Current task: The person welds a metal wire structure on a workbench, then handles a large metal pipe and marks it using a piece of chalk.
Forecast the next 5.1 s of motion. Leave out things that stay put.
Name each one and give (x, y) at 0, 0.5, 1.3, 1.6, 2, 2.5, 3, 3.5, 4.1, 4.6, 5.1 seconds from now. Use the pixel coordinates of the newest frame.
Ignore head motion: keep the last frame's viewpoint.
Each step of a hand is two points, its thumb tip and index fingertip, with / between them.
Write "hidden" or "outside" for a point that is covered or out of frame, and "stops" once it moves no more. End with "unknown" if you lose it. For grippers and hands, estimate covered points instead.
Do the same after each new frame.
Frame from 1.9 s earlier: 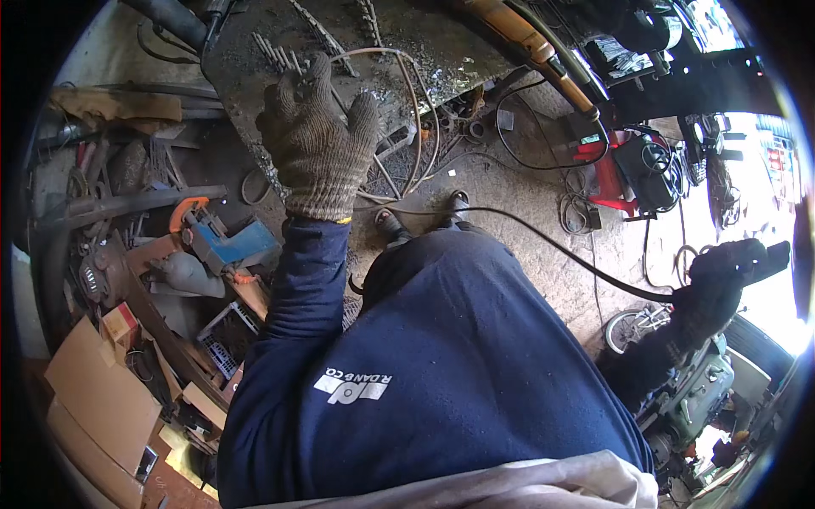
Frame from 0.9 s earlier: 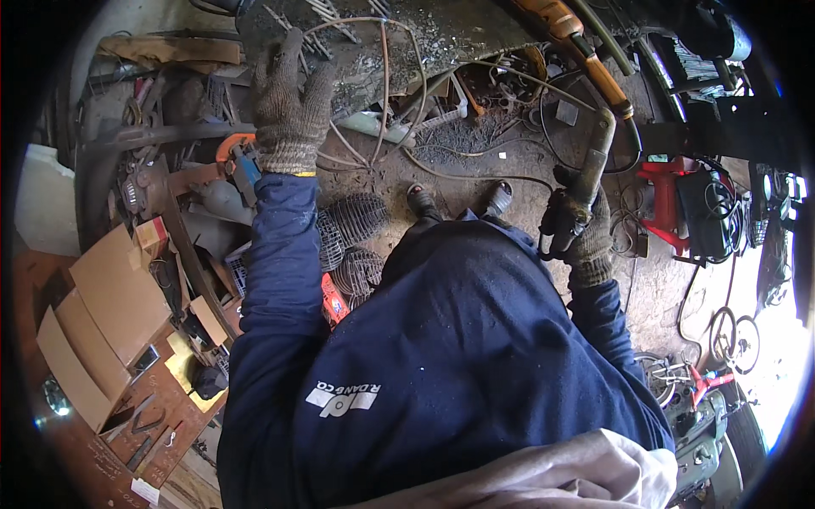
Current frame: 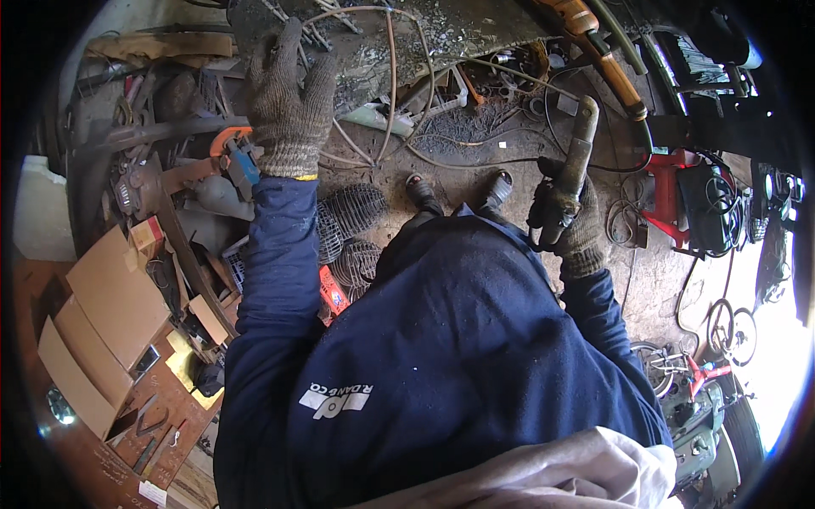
left hand: (338, 63)/(300, 25) (338, 68)/(305, 28) (340, 64)/(305, 28) (343, 58)/(303, 21) (330, 62)/(320, 31) (329, 58)/(300, 24) (342, 59)/(304, 22) (338, 65)/(305, 27) (334, 53)/(305, 17) (337, 53)/(307, 20) (336, 63)/(305, 27)
right hand: (551, 181)/(544, 160) (552, 181)/(546, 175) (553, 181)/(545, 161) (547, 184)/(545, 161) (554, 181)/(540, 165) (562, 176)/(537, 160) (549, 182)/(542, 163) (552, 181)/(546, 160) (552, 183)/(545, 163) (561, 178)/(548, 159) (569, 172)/(545, 157)

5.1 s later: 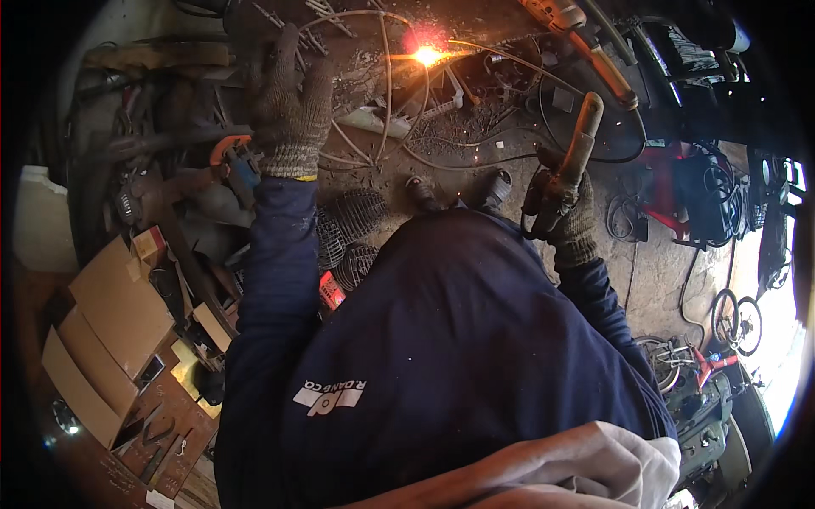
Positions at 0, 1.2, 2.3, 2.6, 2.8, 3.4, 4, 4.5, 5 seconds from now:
welding electrode holder with rod: (570, 167) (555, 167) (547, 167) (559, 167) (555, 167) (552, 167) (545, 166) (541, 165) (558, 168)
right hand: (565, 165)/(541, 152) (531, 181)/(533, 155) (539, 174)/(535, 154) (539, 175)/(535, 151) (538, 176)/(534, 153) (538, 173)/(532, 155) (554, 171)/(537, 163) (531, 182)/(540, 162) (558, 169)/(546, 157)

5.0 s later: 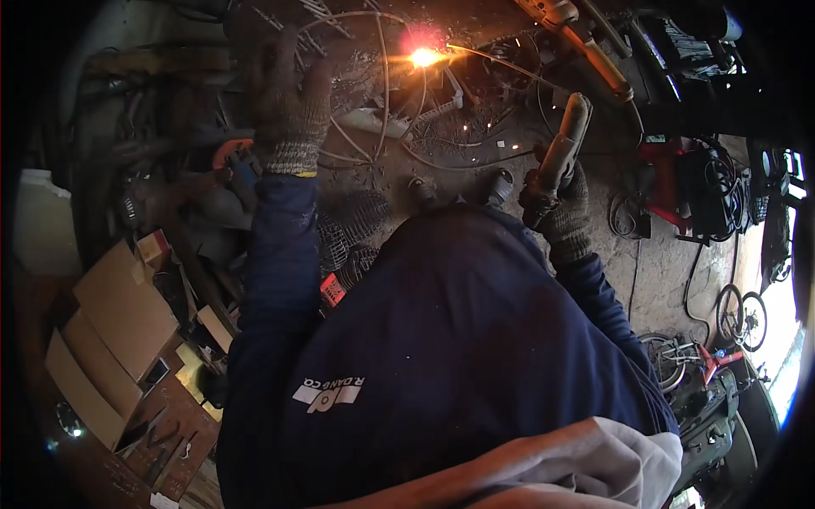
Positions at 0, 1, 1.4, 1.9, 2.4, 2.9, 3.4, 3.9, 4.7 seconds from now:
round metal wire frame: (368, 88) (361, 91) (345, 87) (347, 86) (354, 90) (350, 97) (354, 95) (366, 95) (362, 92)
welding electrode holder with rod: (555, 163) (568, 158) (580, 194) (467, 289) (366, 246) (363, 233) (358, 228) (357, 222) (357, 232)
left hand: (332, 64)/(299, 32) (310, 65)/(279, 37) (263, 83)/(261, 66) (285, 60)/(285, 64) (287, 65)/(293, 47) (284, 65)/(291, 48) (290, 64)/(293, 54) (296, 62)/(297, 51) (298, 59)/(299, 49)
right hand: (555, 164)/(543, 152) (543, 175)/(547, 145) (541, 206)/(544, 167) (434, 285)/(451, 251) (361, 261)/(371, 229) (369, 249)/(376, 215) (360, 248)/(366, 219) (356, 259)/(358, 235) (365, 251)/(370, 220)

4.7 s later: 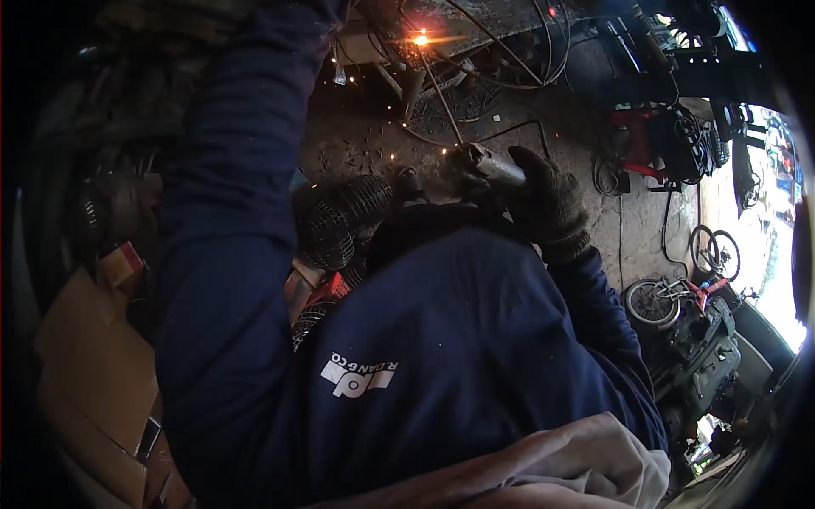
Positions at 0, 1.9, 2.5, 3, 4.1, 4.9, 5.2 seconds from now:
welding electrode holder with rod: (490, 168) hidden (502, 185) (571, 183) (591, 195) (489, 155) (486, 153)
right hand: (499, 189)/(512, 151) (494, 186)/(498, 151) (506, 197)/(514, 152) (555, 179)/(561, 162) (585, 195)/(587, 167) (504, 182)/(511, 141) (506, 181)/(510, 140)

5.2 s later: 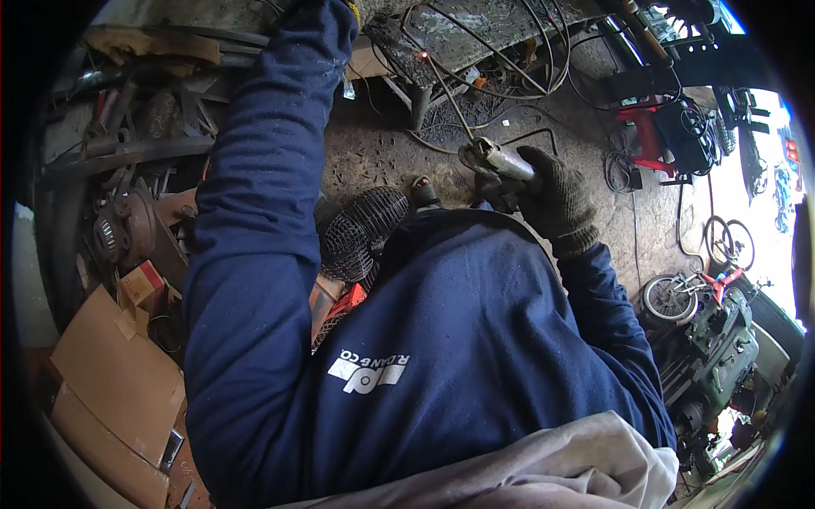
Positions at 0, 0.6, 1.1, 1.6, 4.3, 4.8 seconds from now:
right hand: (519, 190)/(521, 149) (506, 187)/(518, 153) (568, 158)/(528, 146) (492, 204)/(500, 171) (491, 205)/(506, 164) (497, 206)/(517, 156)

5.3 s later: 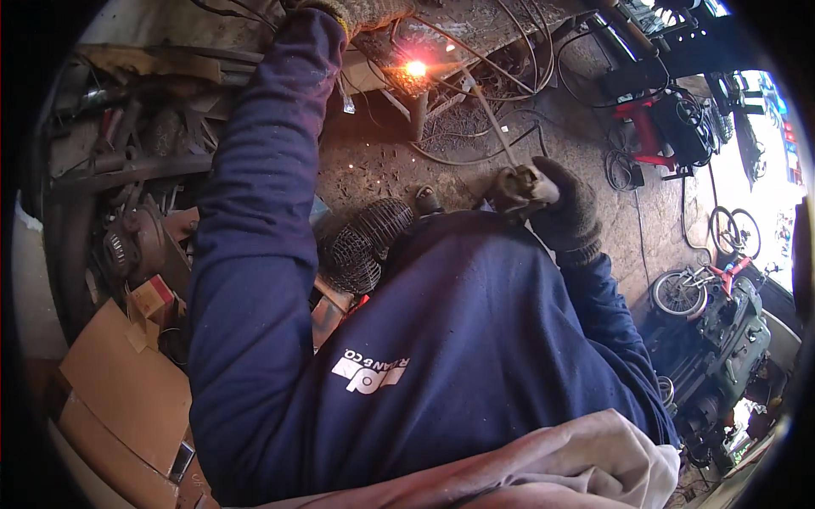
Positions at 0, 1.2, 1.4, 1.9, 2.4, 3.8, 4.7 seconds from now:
round metal wire frame: (475, 41) (476, 32) (457, 39) (454, 36) (452, 45) (472, 33) (477, 45)
welding electrode holder with rod: (525, 190) (686, 168) (727, 141) (740, 68) (704, 15) hidden hidden
left hand: (440, 10)/(415, 6) (402, 7)/(383, 12) (393, 12)/(383, 13) outside (428, 4)/outside outside (335, 135)/(341, 144)
right hand: (519, 197)/(535, 158) (670, 166)/(677, 155) (713, 154)/(717, 141) (737, 61)/(734, 63) (683, 4)/(690, 16) (660, 31)/(666, 18) (590, 56)/(593, 36)

